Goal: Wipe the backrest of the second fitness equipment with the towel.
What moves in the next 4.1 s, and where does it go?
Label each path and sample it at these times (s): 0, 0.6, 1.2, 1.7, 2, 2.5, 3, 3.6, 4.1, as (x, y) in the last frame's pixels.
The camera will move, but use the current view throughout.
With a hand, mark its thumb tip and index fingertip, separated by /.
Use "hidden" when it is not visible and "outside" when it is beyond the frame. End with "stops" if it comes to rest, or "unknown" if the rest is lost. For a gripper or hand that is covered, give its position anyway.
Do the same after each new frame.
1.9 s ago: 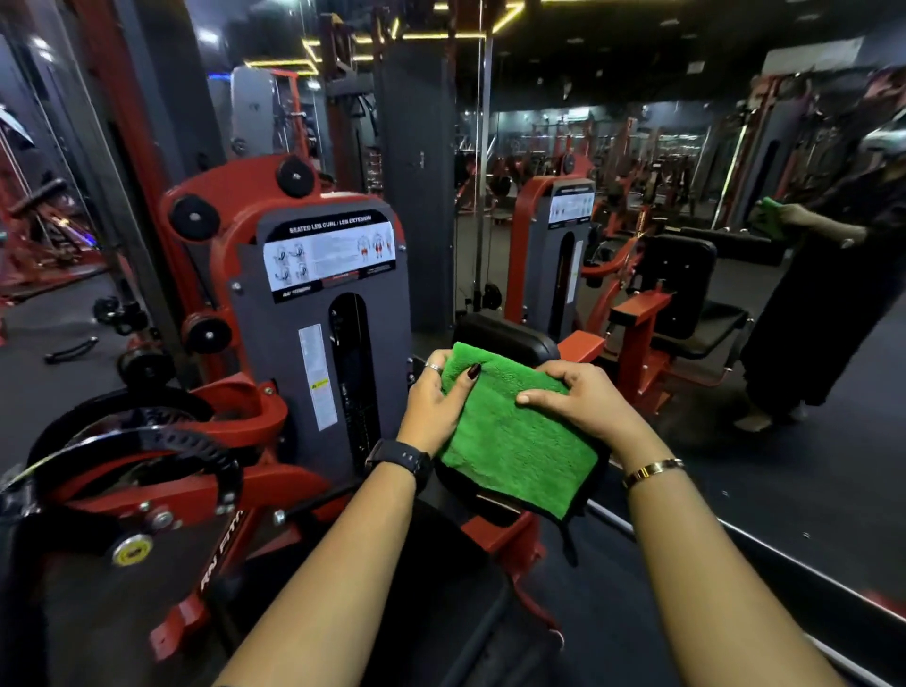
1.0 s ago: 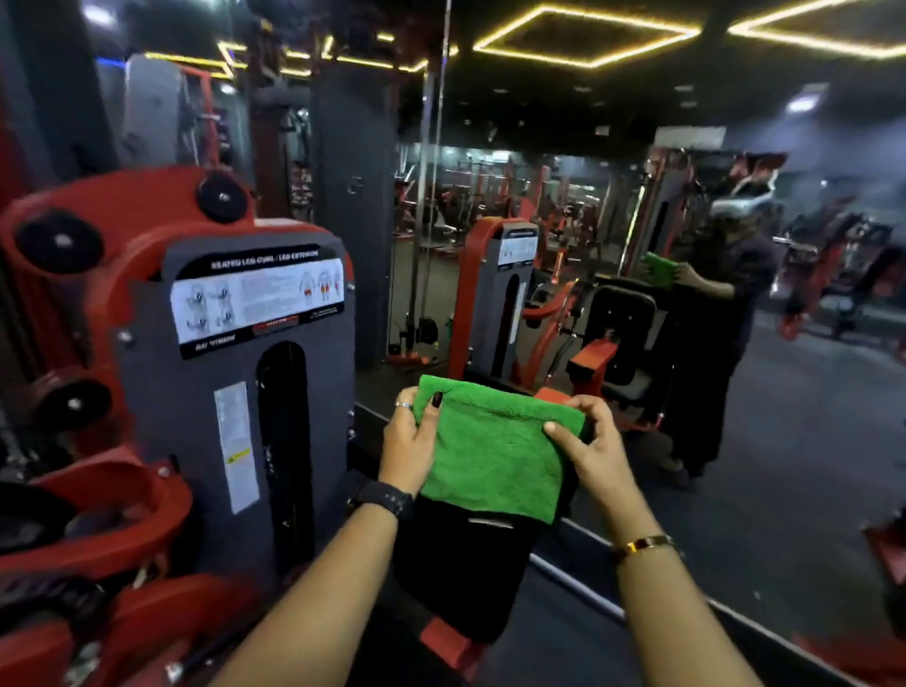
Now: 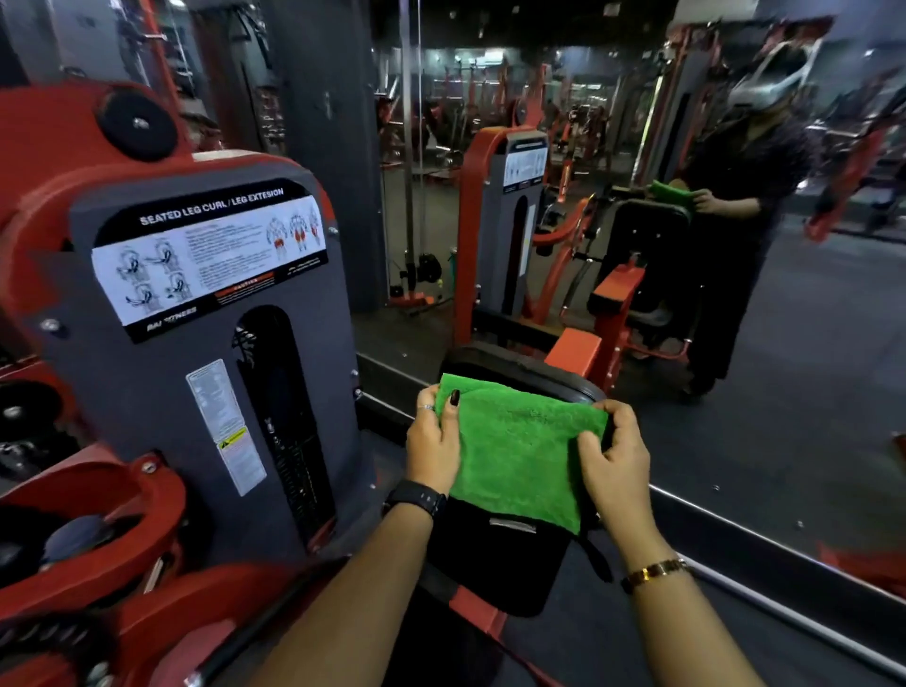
green microfiber towel: (518, 450) (533, 435) (552, 414) (542, 416) (530, 386) (536, 388) (527, 402) (488, 485) (529, 380)
left hand: (450, 399)/(447, 390) (469, 394)/(468, 384) (501, 372)/(499, 363) (469, 333)/(485, 331) (472, 341)/(486, 341) (475, 342)/(489, 342) (463, 344)/(480, 340) stops
right hand: (585, 434)/(589, 409) (603, 431)/(607, 398) (499, 436)/(526, 391) (499, 426)/(518, 379) (473, 383)/(507, 342) (492, 382)/(516, 343) (491, 412)/(486, 373) (479, 492)/(452, 460) (499, 379)/(519, 343)

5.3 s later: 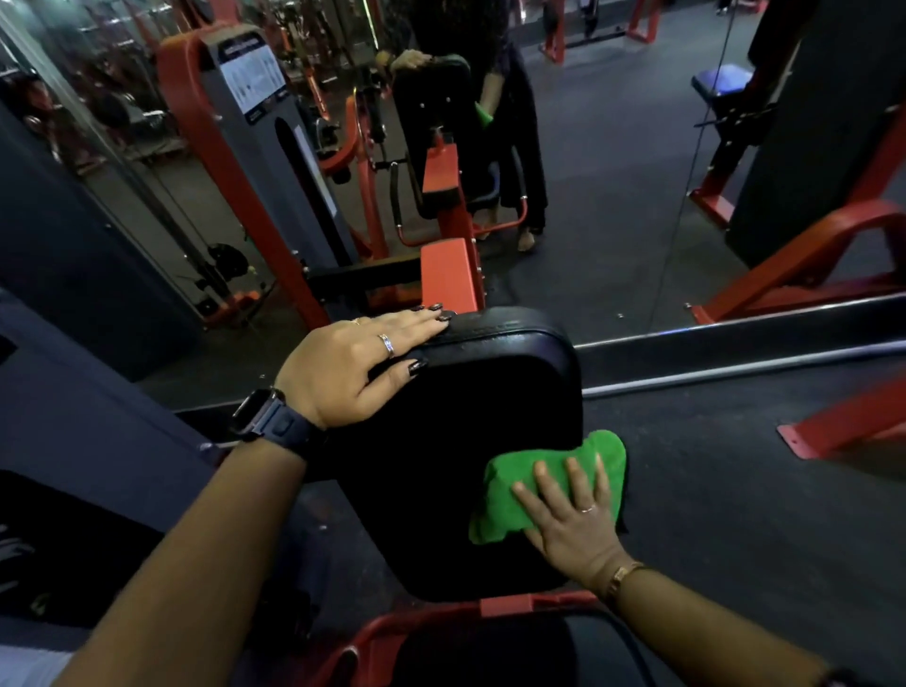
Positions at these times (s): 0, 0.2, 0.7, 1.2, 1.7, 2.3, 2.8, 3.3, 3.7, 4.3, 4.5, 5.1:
green microfiber towel: (549, 489) (548, 445) (468, 418) (431, 469) (421, 497) (414, 501) (411, 487) (423, 492) (466, 541) (452, 558) (448, 532) (497, 547)
left hand: (412, 355)/(439, 314) (413, 356)/(440, 316) (414, 354)/(441, 315) (413, 356)/(441, 315) (415, 359)/(441, 316) (414, 358)/(438, 316) (415, 360)/(440, 318) (415, 358)/(439, 316) (415, 359)/(440, 315) (415, 357)/(441, 315) (413, 357)/(438, 313) (428, 385)/(476, 351)
right hand: (519, 502)/(509, 456) (501, 452)/(487, 409) (428, 444)/(407, 422) (418, 499)/(364, 484) (417, 527)/(353, 508) (415, 527)/(351, 500) (397, 520)/(338, 504) (415, 522)/(351, 503) (466, 559)/(415, 562) (455, 576)/(406, 581) (442, 557)/(394, 565) (510, 582)/(461, 597)

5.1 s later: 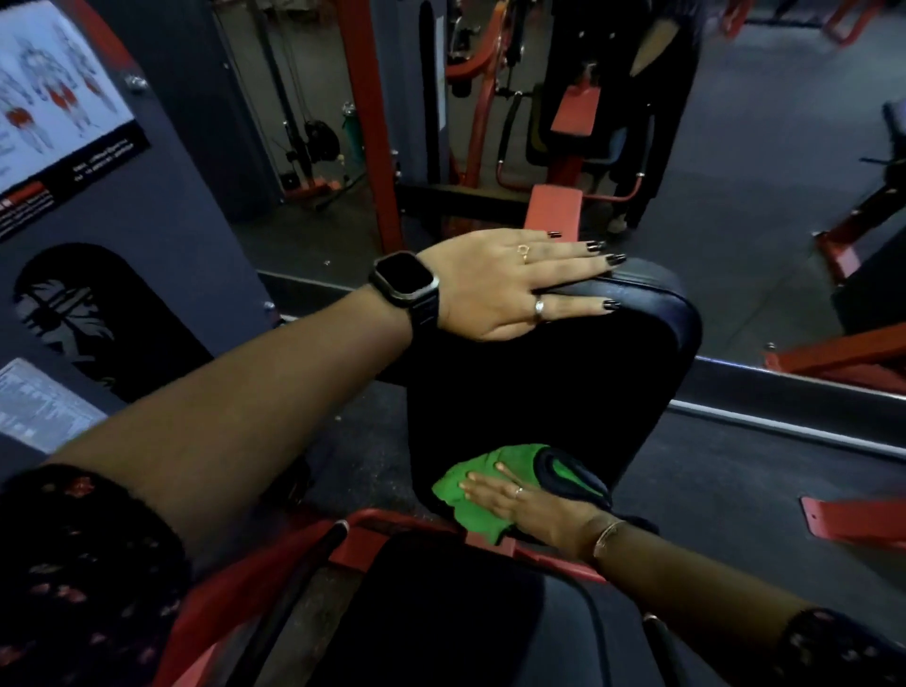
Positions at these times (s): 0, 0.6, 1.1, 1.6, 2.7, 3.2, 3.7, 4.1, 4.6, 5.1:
green microfiber towel: (517, 487) (577, 397) (656, 397) (663, 393) (602, 498) (576, 502) (551, 506) (601, 453) (634, 381) (516, 389)
left hand: (542, 309)/(603, 293) (653, 322)/(704, 285) (661, 324)/(710, 298) (667, 326)/(708, 299) (670, 320)/(712, 301) (664, 321)/(708, 301) (665, 320)/(711, 300) (666, 322)/(709, 300) (661, 319)/(710, 298) (648, 306)/(701, 282)
right hand: (517, 521)/(471, 515) (548, 427)/(525, 384) (610, 413)/(688, 372) (634, 400)/(678, 379) (622, 480)/(589, 482) unknown

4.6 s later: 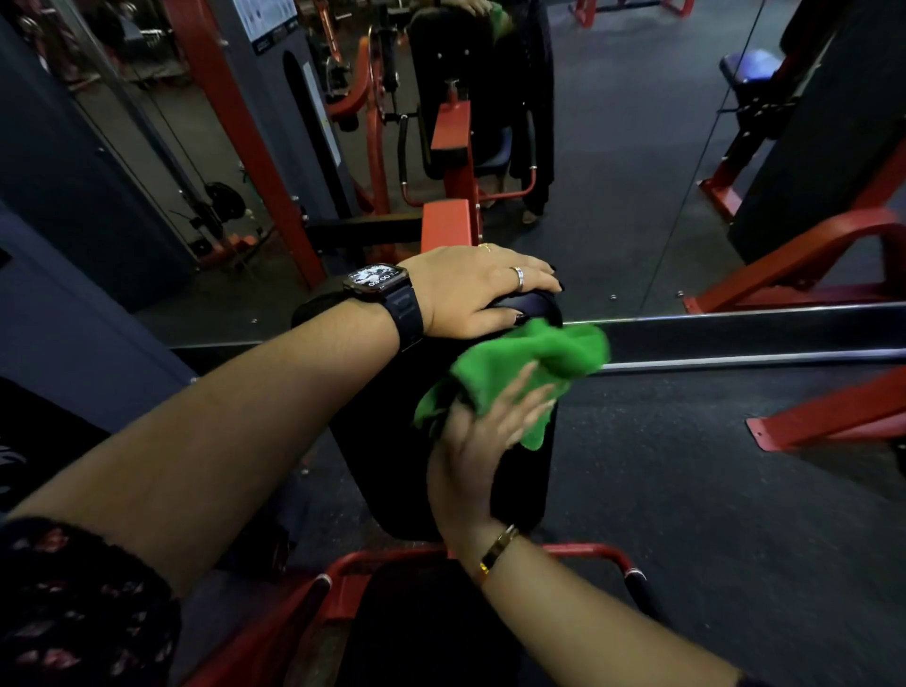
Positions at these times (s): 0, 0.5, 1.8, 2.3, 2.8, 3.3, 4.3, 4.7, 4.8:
green microfiber towel: (512, 371) (425, 404) (389, 414) (401, 435) (400, 472) (413, 499) (483, 514) (482, 475) (455, 439)
left hand: (518, 311)/(557, 282) (504, 303)/(544, 271) (352, 297)/(355, 279) (340, 320)/(325, 283) (340, 323)/(321, 284) (338, 322)/(320, 286) stops
right hand: (459, 391)/(528, 352) (412, 433)/(377, 395) (394, 430)/(348, 417) (403, 460)/(357, 450) (404, 489)/(364, 482) (418, 511)/(396, 500) (502, 538)/(485, 537) (488, 477)/(463, 476) (460, 449)/(436, 451)

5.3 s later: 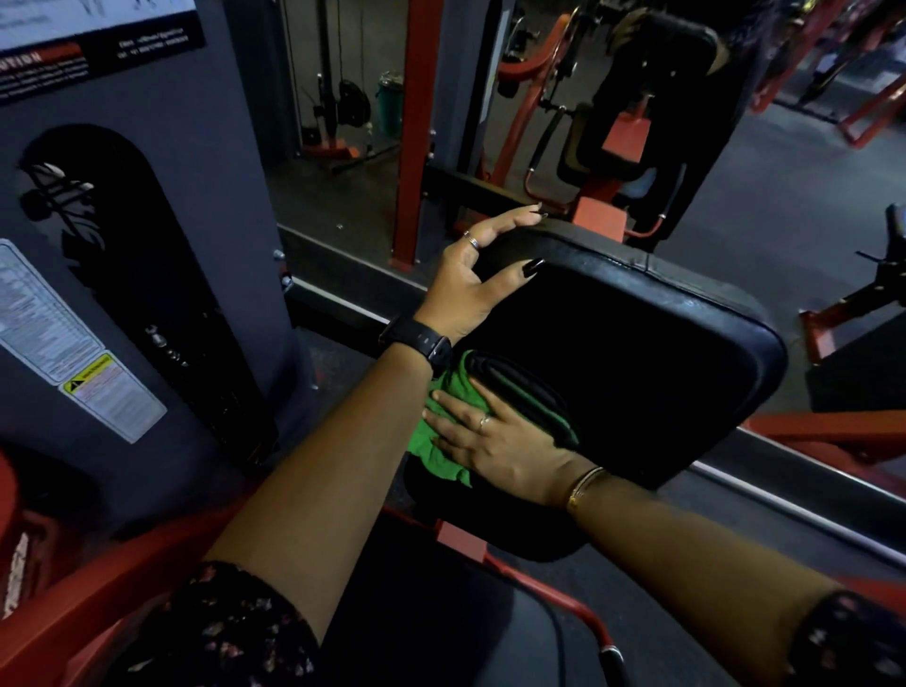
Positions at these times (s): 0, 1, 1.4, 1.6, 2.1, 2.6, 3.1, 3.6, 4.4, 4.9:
green microfiber towel: (484, 418) hidden hidden hidden (547, 509) (624, 419) (720, 352) (650, 446) (559, 557) (583, 504)

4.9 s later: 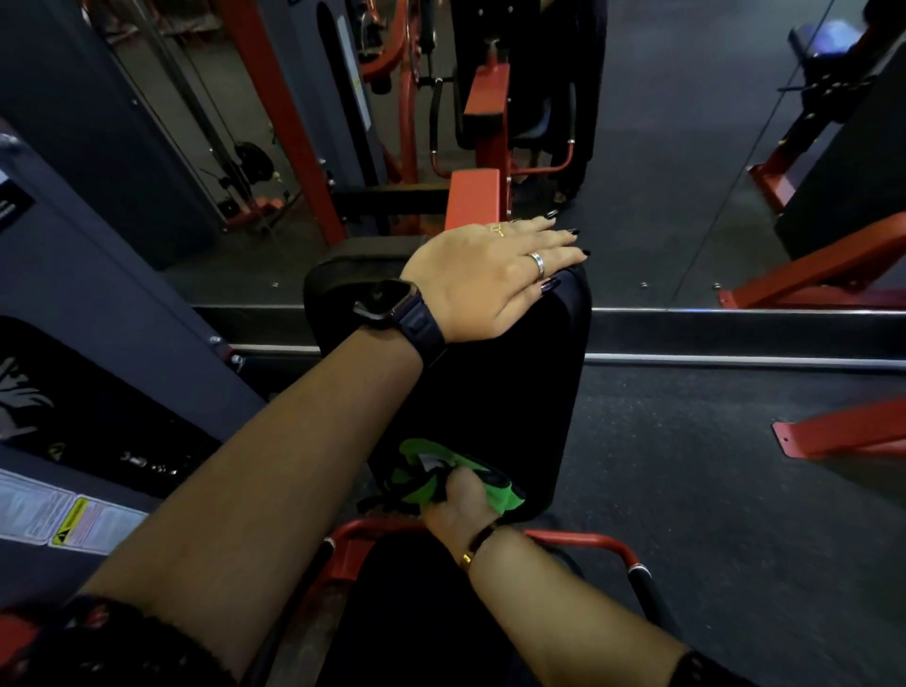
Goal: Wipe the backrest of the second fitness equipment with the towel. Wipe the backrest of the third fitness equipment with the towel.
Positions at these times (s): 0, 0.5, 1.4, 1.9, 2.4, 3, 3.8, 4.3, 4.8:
green microfiber towel: (519, 460) (492, 392) (811, 153) hidden hidden hidden hidden hidden hidden
left hand: (535, 275)/(570, 241) (541, 276)/(574, 244) (890, 167)/(729, 83) unknown

